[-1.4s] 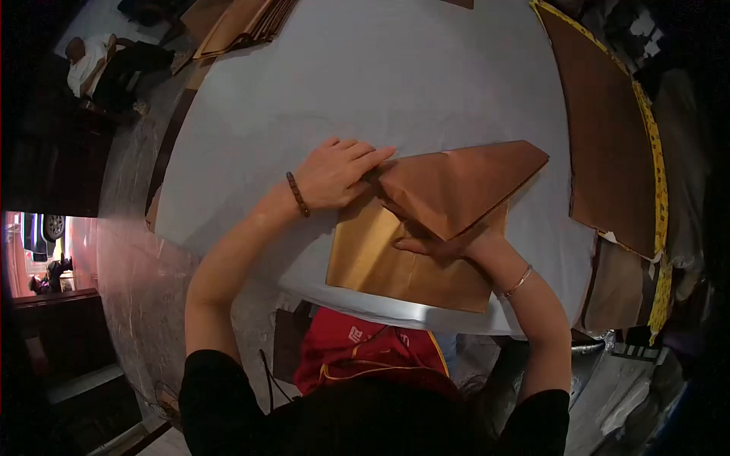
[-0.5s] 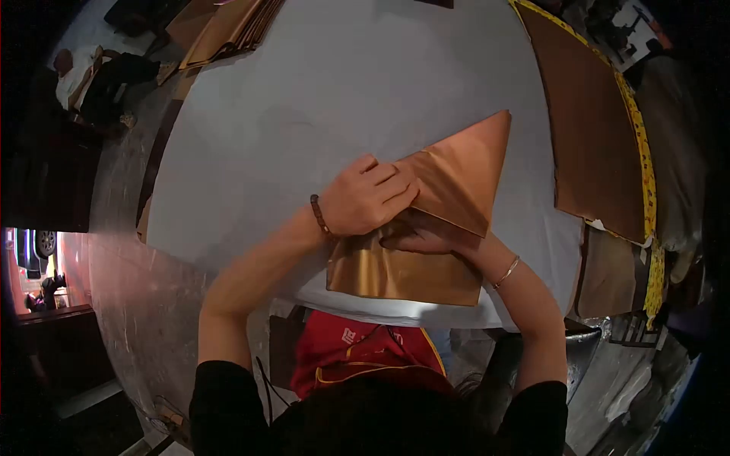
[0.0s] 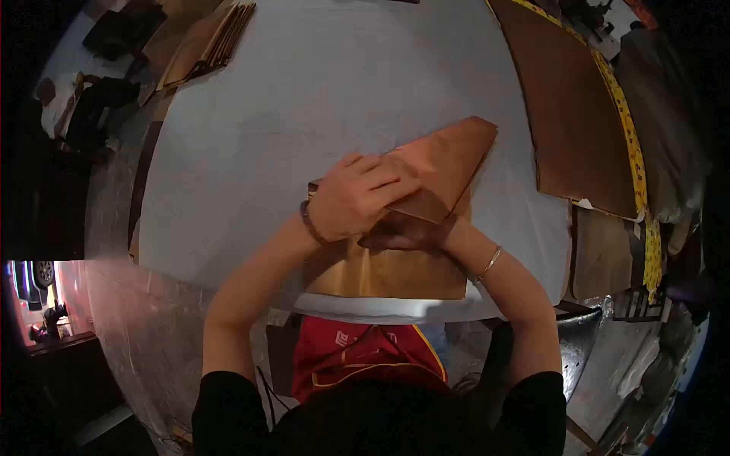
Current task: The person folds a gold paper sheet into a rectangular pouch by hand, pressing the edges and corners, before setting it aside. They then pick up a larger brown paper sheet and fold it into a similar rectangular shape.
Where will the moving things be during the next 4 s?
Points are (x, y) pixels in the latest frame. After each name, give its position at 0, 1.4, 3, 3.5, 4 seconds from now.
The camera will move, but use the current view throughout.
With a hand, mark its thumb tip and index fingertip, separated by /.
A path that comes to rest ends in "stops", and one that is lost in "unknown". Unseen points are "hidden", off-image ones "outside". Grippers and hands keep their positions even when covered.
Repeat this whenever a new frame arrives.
folded gold paper sheet: (413, 214) (387, 211) (392, 218) (393, 223) (387, 225)
left hand: (393, 198)/(414, 180) (307, 167)/(324, 150) (315, 244)/(321, 215) (314, 243)/(319, 213) (307, 248)/(306, 212)
right hand: (375, 248)/(359, 210) (435, 214)/(425, 193) (500, 217)/(472, 213) (468, 268)/(476, 244) (463, 274)/(473, 251)

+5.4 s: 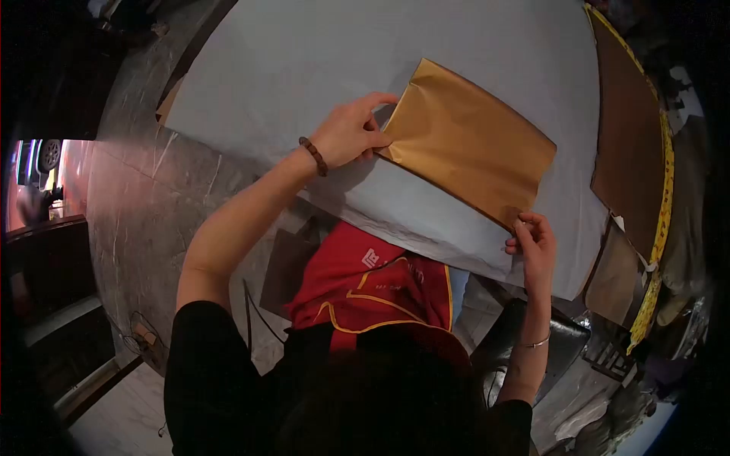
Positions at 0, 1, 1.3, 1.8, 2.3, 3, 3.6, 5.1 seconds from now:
folded gold paper sheet: (468, 142) (475, 146) (476, 148) (477, 139) (478, 137) (470, 128) (473, 123) (486, 139)
left hand: (388, 138)/(395, 101) (388, 136)/(406, 110) (384, 139)/(401, 114) (386, 137)/(403, 107) (386, 139)/(404, 108) (408, 57)/(423, 47) (427, 55)/(437, 40) (465, 121)/(470, 83)
right hand: (520, 221)/(518, 217) (523, 222)/(525, 215) (531, 219)/(532, 215) (468, 199)/(471, 170) (427, 212)/(429, 164) (423, 209)/(423, 164) (423, 209)/(422, 161) (487, 204)/(527, 162)

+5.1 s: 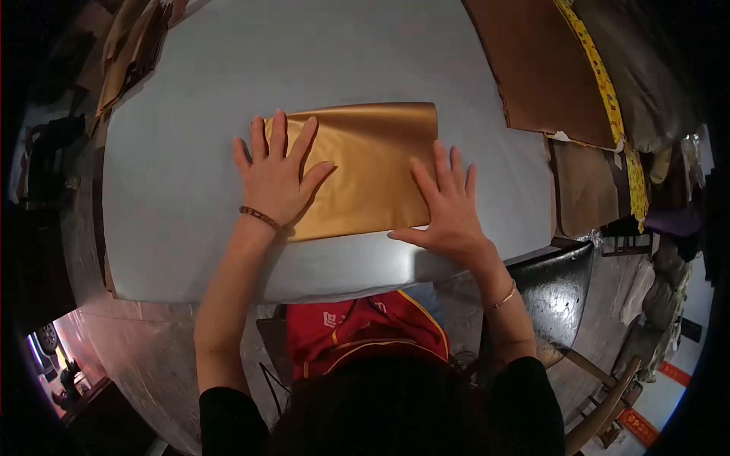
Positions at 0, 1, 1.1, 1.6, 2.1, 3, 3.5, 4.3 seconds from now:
folded gold paper sheet: (356, 169) (361, 162) (357, 162) (354, 161) (348, 162) (356, 165) (341, 163) (346, 163)
left hand: (327, 164)/(310, 122) (318, 157)/(306, 114) (318, 154)/(303, 112) (312, 149)/(301, 112) (312, 147)/(303, 116) (311, 148)/(287, 112) (263, 132)/(253, 123) (256, 112)/(248, 99)
right hand: (393, 229)/(412, 161) (292, 179)/(292, 124) (284, 161)/(285, 112) (291, 155)/(297, 105) (342, 146)/(351, 105) (361, 157)/(374, 107) stops

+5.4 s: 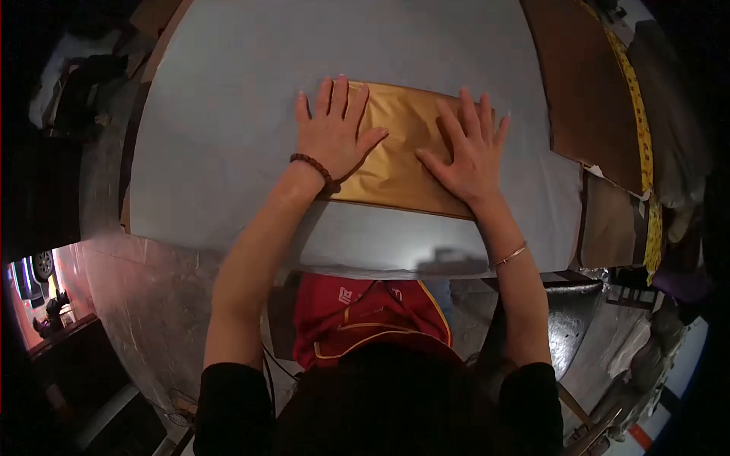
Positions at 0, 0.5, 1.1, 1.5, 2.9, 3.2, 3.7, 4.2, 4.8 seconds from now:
folded gold paper sheet: (401, 148) (420, 151) (401, 146) (398, 146) (401, 151) (394, 147) (398, 148) (405, 147) (394, 146)
left hand: (381, 131)/(359, 85) (395, 133)/(380, 88) (425, 184)/(418, 139) (381, 135)/(390, 117) (403, 172)/(386, 123) (370, 154)/(354, 114) (376, 157)/(354, 113) (376, 159)/(355, 117) (361, 103)/(341, 68)
right hand: (422, 146)/(440, 102) (445, 207)/(443, 170) (409, 152)/(414, 115) (394, 138)/(392, 102) (395, 205)/(386, 161) (396, 207)/(386, 162) (349, 137)/(358, 95) (442, 142)/(471, 106) (442, 142)/(471, 106)

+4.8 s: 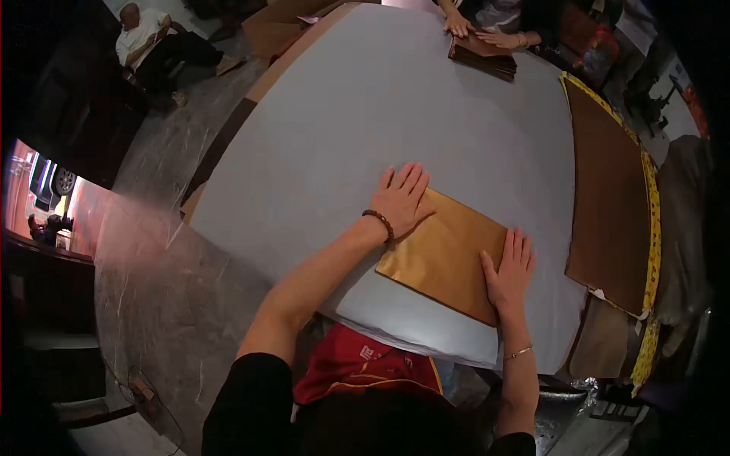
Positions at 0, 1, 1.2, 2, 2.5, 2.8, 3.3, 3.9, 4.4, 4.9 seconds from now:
folded gold paper sheet: (451, 251) (579, 194) (544, 51) (503, 48) (509, 54) (630, 104) stops
left hand: (435, 209)/(427, 174) (452, 110)/(451, 115) (440, 32)/(443, 40) (436, 56)/(440, 58) (449, 47)/(450, 54) (545, 171)/(548, 165) (573, 265)/(577, 260) (579, 259)/(590, 248) (589, 241)/(579, 238) (588, 242)/(579, 241)
right hand: (484, 255)/(513, 230) (551, 263)/(558, 247) (540, 261)/(546, 248) (541, 261)/(541, 255) (544, 264)/(546, 255) (541, 262)/(542, 254) (583, 277)/(587, 273) (586, 271)/(587, 269) (603, 274)/(607, 277) (582, 272)/(585, 273)

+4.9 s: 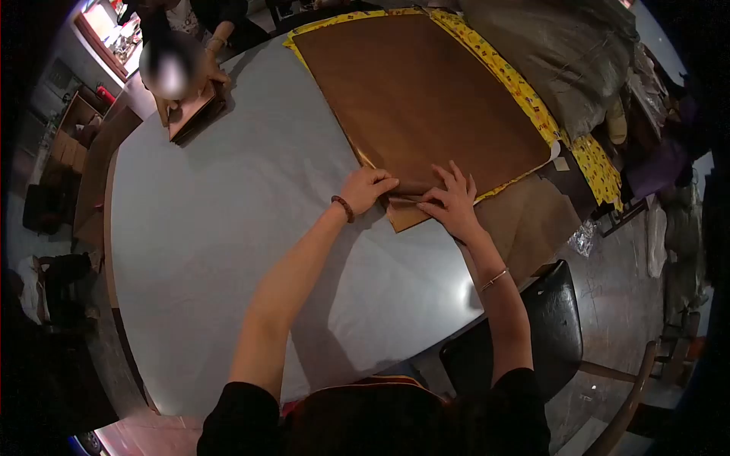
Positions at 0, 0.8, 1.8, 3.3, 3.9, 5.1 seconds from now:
large brown paper sheet: (416, 103) (420, 96) (420, 102) (421, 95) (412, 100) (187, 266)
left hand: (395, 180)/(389, 184) (396, 175)/(388, 182) (393, 188)/(390, 185) (386, 170)/(390, 166) (323, 172)/(332, 167) (246, 374)/(239, 362)
right hand: (419, 208)/(426, 203) (425, 212)/(437, 205) (425, 194)/(432, 193) (439, 178)/(434, 169) (380, 181)/(373, 164) unknown

